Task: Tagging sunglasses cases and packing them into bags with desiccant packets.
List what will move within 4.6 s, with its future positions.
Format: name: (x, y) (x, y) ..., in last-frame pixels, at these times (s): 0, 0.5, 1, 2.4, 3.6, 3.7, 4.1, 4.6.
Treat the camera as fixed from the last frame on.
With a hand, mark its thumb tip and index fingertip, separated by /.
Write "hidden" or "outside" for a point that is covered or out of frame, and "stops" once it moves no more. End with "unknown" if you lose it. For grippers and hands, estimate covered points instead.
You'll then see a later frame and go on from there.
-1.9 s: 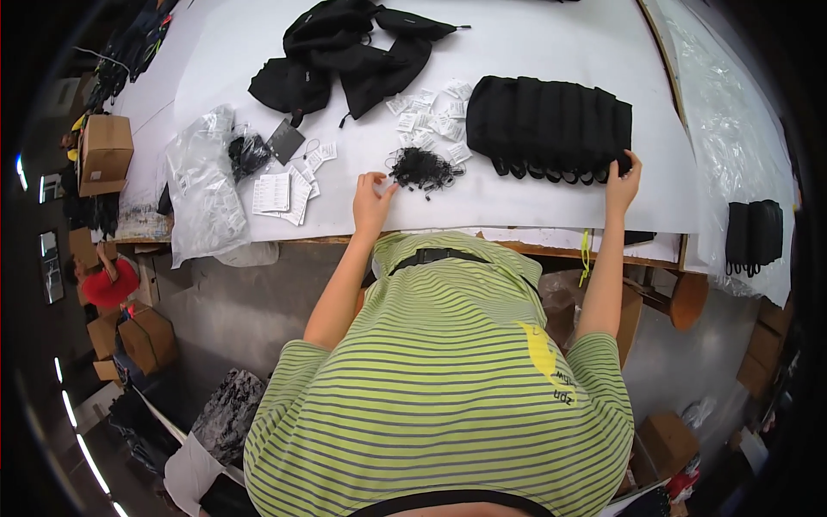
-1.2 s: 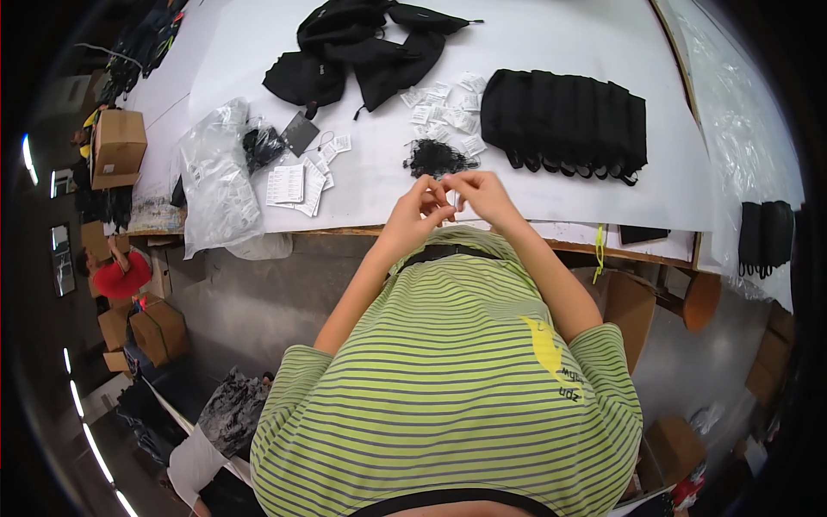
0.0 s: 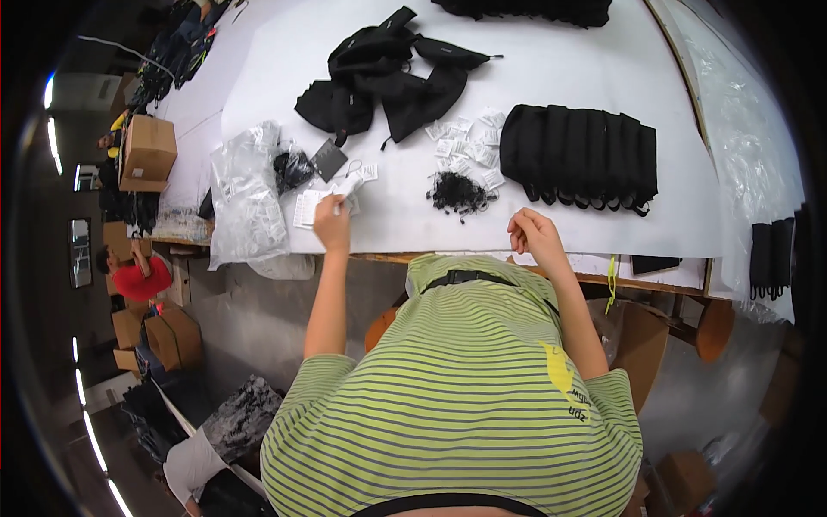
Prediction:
black zippered sunglasses case: (390, 85) (390, 85) (390, 85) (397, 87) (458, 163) (456, 171) (449, 183) (453, 178)
black zippered sunglasses case: (407, 114) (407, 114) (407, 114) (407, 114) (482, 185) (488, 182) stops
black and white hang tag: (344, 191) (398, 216) (439, 223) (488, 227) (495, 215) (490, 219) (468, 239) (488, 198)
black and white hang tag: (346, 186) (394, 197) (390, 206) stops
black tag string: hidden (487, 238) (462, 213) (502, 194) (484, 220) (483, 222) (463, 223) (478, 215)
left hand: (343, 204)/(341, 200) (397, 214)/(387, 207) (432, 214)/(431, 201) (384, 94)/(374, 110) (446, 221)/(460, 214) (453, 224)/(463, 212) (455, 227)/(454, 223) (464, 211)/(466, 212)
right hand: (516, 216)/(512, 232) (502, 237)/(500, 250) (475, 225)/(476, 235) (504, 199)/(500, 207) (496, 225)/(497, 225) (484, 224)/(486, 221) (471, 230)/(471, 225) (500, 217)/(502, 214)

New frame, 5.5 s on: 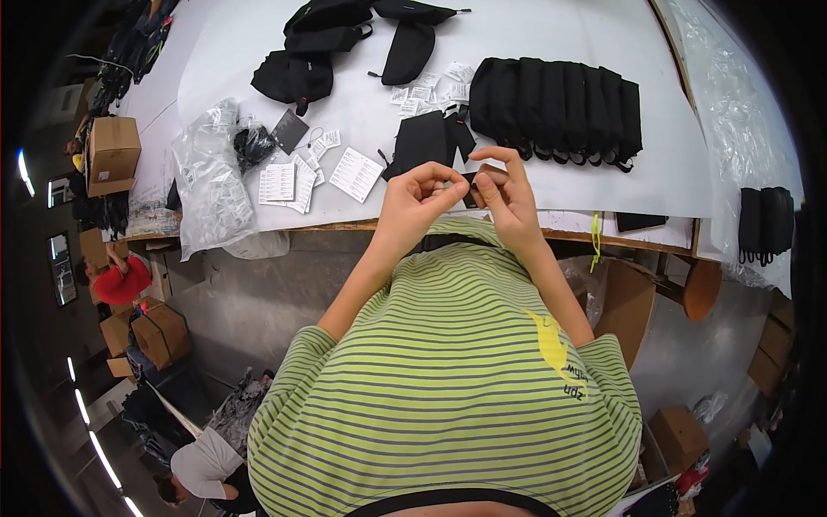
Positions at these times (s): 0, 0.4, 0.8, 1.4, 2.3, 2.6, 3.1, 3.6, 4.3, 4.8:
black zippered sunglasses case: (421, 142) (420, 142) (421, 142) (422, 146) (436, 183) (437, 183) (445, 181) (467, 216) (438, 185) (444, 232)
black and white hang tag: (473, 190) (475, 184) (472, 201) (472, 207) (491, 212) (492, 189) (520, 183) (447, 155) (501, 147) (598, 132)
black tag string: (470, 182) (471, 183) (469, 184) (468, 193) (468, 194) (480, 189) (530, 195) hidden hidden (534, 168)
left hand: (462, 186)/(462, 182) (463, 188)/(462, 186) (462, 188)/(461, 186) (462, 199)/(459, 193) (429, 176)/(456, 168) (413, 176)/(419, 161) (414, 188)/(410, 171) (434, 233)/(429, 215) (409, 202)/(421, 175) (423, 253)/(408, 235)
right hand: (479, 177)/(476, 158) (475, 179)/(473, 161) (477, 180)/(475, 159) (473, 191)/(472, 171) (492, 189)/(490, 172) (506, 189)/(504, 172) (553, 188)/(549, 173) (468, 208)/(461, 169) (510, 155)/(508, 128) (609, 143)/(593, 137)

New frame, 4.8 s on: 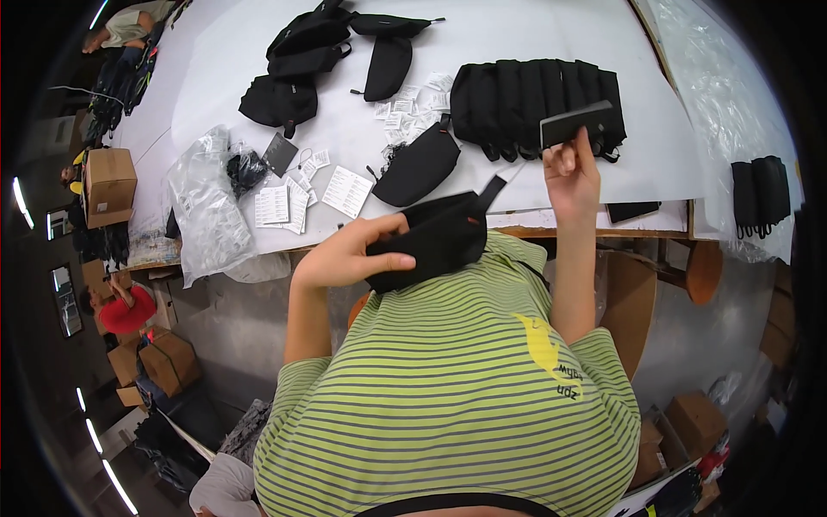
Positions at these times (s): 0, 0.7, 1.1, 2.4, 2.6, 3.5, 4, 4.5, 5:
black zippered sunglasses case: (433, 240) (449, 215) (444, 227) (460, 190) (451, 193) (421, 189) (432, 213) (408, 162) (446, 200)
black and white hang tag: (576, 125) (449, 138) hidden hidden hidden hidden hidden hidden hidden
left hand: (414, 263)/(399, 247) (423, 241)/(411, 221) (433, 189)/(431, 186) (451, 158)/(453, 147) (441, 154)/(439, 146) (409, 166)/(417, 151) (430, 174)/(432, 161) (377, 144)/(390, 135) (409, 204)/(397, 156)
right hand: (589, 135)/(572, 130) (480, 144)/(487, 159) (472, 238)/(484, 222) (488, 202)/(496, 193) (477, 205)/(483, 194) (481, 175)/(480, 159) (484, 163)/(488, 158) (456, 232)/(437, 202) (487, 195)/(482, 155)

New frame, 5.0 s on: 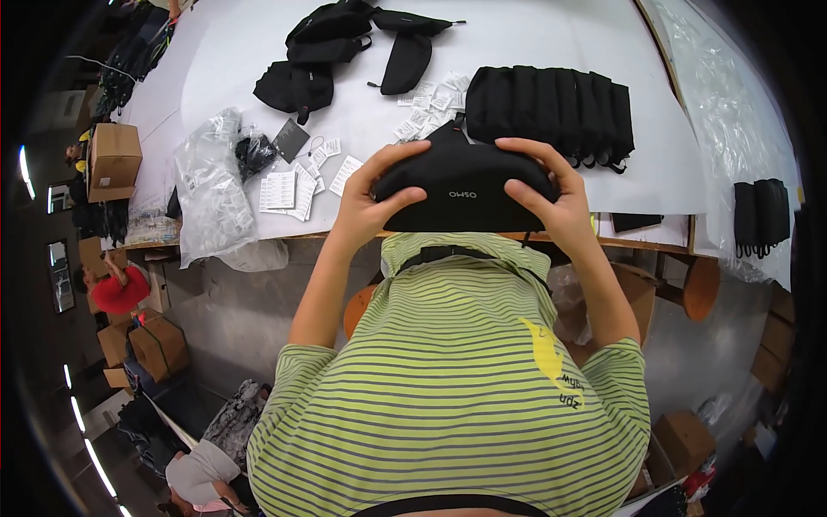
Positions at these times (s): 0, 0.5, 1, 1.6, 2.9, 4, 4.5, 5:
black zippered sunglasses case: (463, 189) (522, 176) (636, 124) stops
black and white hang tag: (345, 176) (345, 176) (357, 185) (361, 166) (379, 196) (368, 183) (375, 180) (383, 177)
black tag string: hidden hidden hidden hidden hidden (385, 109) (376, 105) (391, 148)
left hand: (423, 193)/(415, 144) (397, 192)/(409, 170) (357, 194)/(331, 179) (357, 180)/(347, 176) (398, 197)/(393, 199) (383, 180)/(377, 172) (383, 170)/(382, 169) (388, 172)/(378, 166)
right hand: (503, 188)/(501, 148) (576, 196)/(571, 170) (632, 150)/(640, 134) (440, 174)/(436, 165) (398, 146)/(400, 143) (386, 108)/(392, 103) (383, 99)/(379, 80) (398, 154)/(385, 123)

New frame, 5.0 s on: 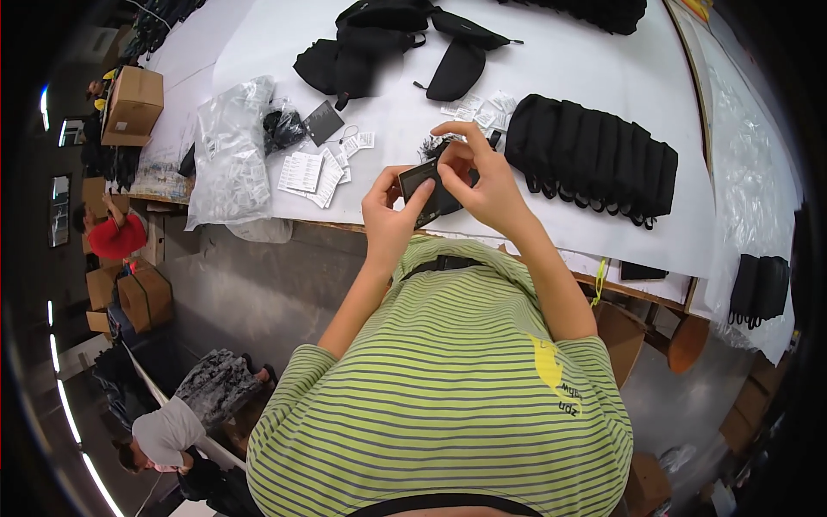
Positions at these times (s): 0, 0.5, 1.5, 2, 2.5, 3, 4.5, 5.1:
black zippered sunglasses case: (451, 196) (451, 196) (451, 196) (451, 196) (457, 181) (462, 202) (449, 223) (456, 218)
black and white hang tag: (424, 189) (433, 196) (459, 198) (458, 237) (506, 209) (538, 221) hidden hidden
black tag string: (439, 163) (449, 179) (472, 186) (469, 212) (520, 211) (548, 228) (461, 216) (456, 224)
left hand: (428, 183)/(419, 175) (439, 197)/(439, 183) (450, 207)/(458, 185) (464, 208)/(469, 210) (509, 166)/(502, 162) (499, 177)/(499, 168) (444, 223)/(443, 221) (449, 225)/(449, 218)
right hand: (445, 171)/(439, 136) (455, 183)/(454, 165) (475, 192)/(478, 172) (479, 217)/(483, 213) (524, 211)/(521, 213) (548, 224)/(545, 225) (467, 226)/(468, 220) (464, 235)/(465, 227)

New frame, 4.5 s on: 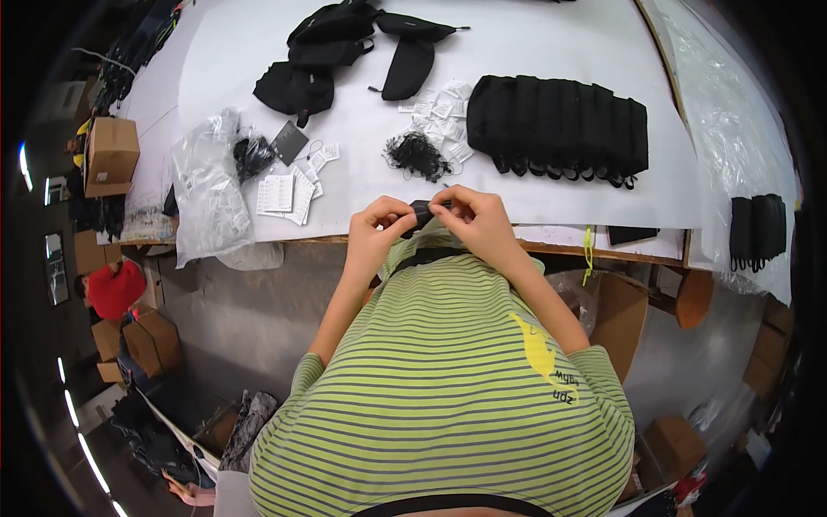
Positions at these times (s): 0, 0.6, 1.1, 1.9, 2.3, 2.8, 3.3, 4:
black zippered sunglasses case: (419, 217) (423, 212) (420, 213) (420, 237) (427, 249) (432, 251) (430, 245) (415, 233)
black and white hang tag: hidden hidden hidden (449, 215) (449, 220) (452, 227) (469, 249) (480, 192)
black tag string: (428, 208) (424, 217) (424, 218) (444, 217) (455, 213) (456, 217) (468, 226) (495, 210)
left hand: (413, 218)/(412, 216) (418, 220)/(417, 212) (416, 225)/(414, 220) (417, 220)/(421, 219) (449, 222)/(450, 228) (455, 226)/(451, 225) (451, 229)/(461, 224) (394, 239)/(389, 231)
right hand: (434, 217)/(435, 210) (434, 226)/(434, 218) (434, 227)/(432, 217) (466, 206)/(470, 198) (461, 212)/(462, 201) (460, 213)/(463, 203) (481, 206)/(476, 196) (533, 185)/(523, 178)

